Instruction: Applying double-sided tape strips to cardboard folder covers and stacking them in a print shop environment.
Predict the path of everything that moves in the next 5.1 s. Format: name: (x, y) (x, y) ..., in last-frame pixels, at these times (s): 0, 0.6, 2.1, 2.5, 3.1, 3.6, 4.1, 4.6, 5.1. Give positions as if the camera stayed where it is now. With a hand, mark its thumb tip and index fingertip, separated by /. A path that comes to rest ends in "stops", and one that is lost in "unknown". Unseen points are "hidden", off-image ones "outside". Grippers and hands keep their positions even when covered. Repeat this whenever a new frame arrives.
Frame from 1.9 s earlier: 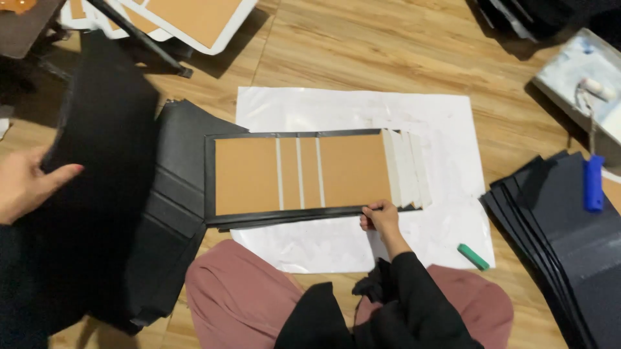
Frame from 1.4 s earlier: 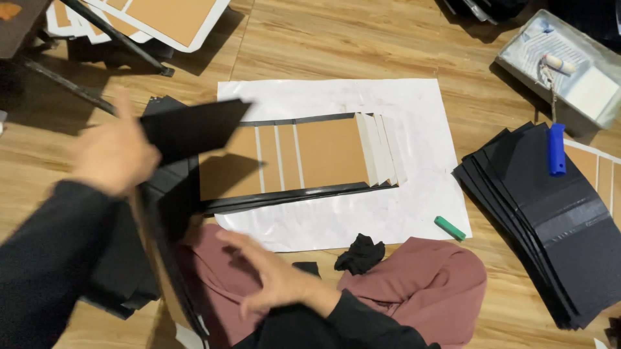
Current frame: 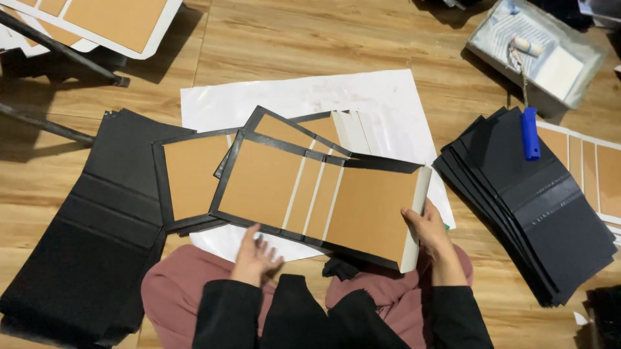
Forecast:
black-edged tan folder covers: (318, 201) (325, 201) (208, 187) (198, 189) (185, 185) (179, 180) (177, 178) stops
left hand: (258, 218)/(259, 232) (279, 212)/(278, 221) (126, 231)/(101, 238) (100, 230)/(93, 239) (81, 225)/(83, 222) (79, 220)/(79, 218) (94, 212)/(87, 207) (95, 206)/(85, 203) (97, 207)/(88, 200)
right hand: (399, 207)/(405, 196) (415, 211)/(420, 198) (313, 171)/(316, 166) (305, 170)/(307, 171) (303, 166)/(308, 167) (294, 157)/(302, 164) (303, 162)/(307, 168) (303, 161)/(305, 165) (306, 161)/(311, 163)

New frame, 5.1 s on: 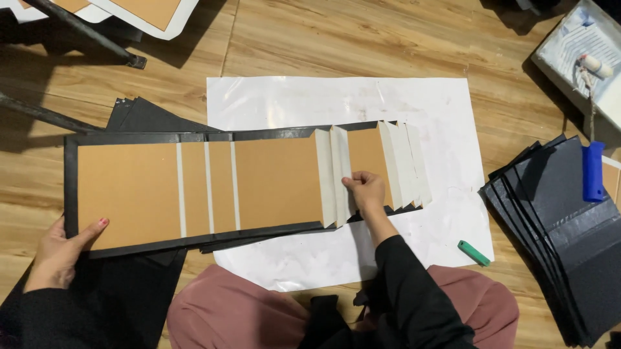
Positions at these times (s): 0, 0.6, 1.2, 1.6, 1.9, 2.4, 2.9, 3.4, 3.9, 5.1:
black-edged tan folder covers: (204, 189) (254, 184) stops
left hand: (106, 222)/(95, 210) (162, 219)/(151, 212) (168, 221)/(157, 215) (165, 217)/(152, 213) (165, 217)/(147, 212) (165, 217)/(152, 212) (167, 214)/(149, 205) (163, 219)/(151, 214) (160, 220)/(145, 217) (162, 222)/(133, 218)
right hand: (344, 178)/(349, 182) (381, 169)/(388, 176) (381, 176)/(382, 180) (379, 172)/(378, 177) (375, 170)/(378, 174) (380, 167)/(383, 174) (373, 183)/(375, 186) (370, 181)/(375, 186) stops

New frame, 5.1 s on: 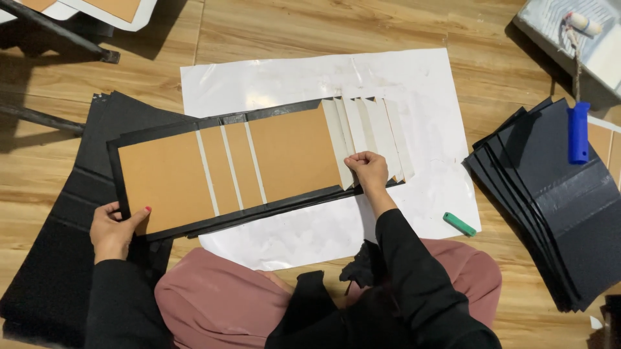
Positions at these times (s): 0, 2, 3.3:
black-edged tan folder covers: (232, 169) (364, 231) hidden
black-edged tan folder cover: (80, 199) (191, 291) (224, 157)
left hand: (147, 210)/(119, 208) (25, 270)/outside (155, 202)/(146, 196)
right hand: (346, 162)/(351, 163) (384, 312)/(433, 252) (320, 172)/(319, 176)

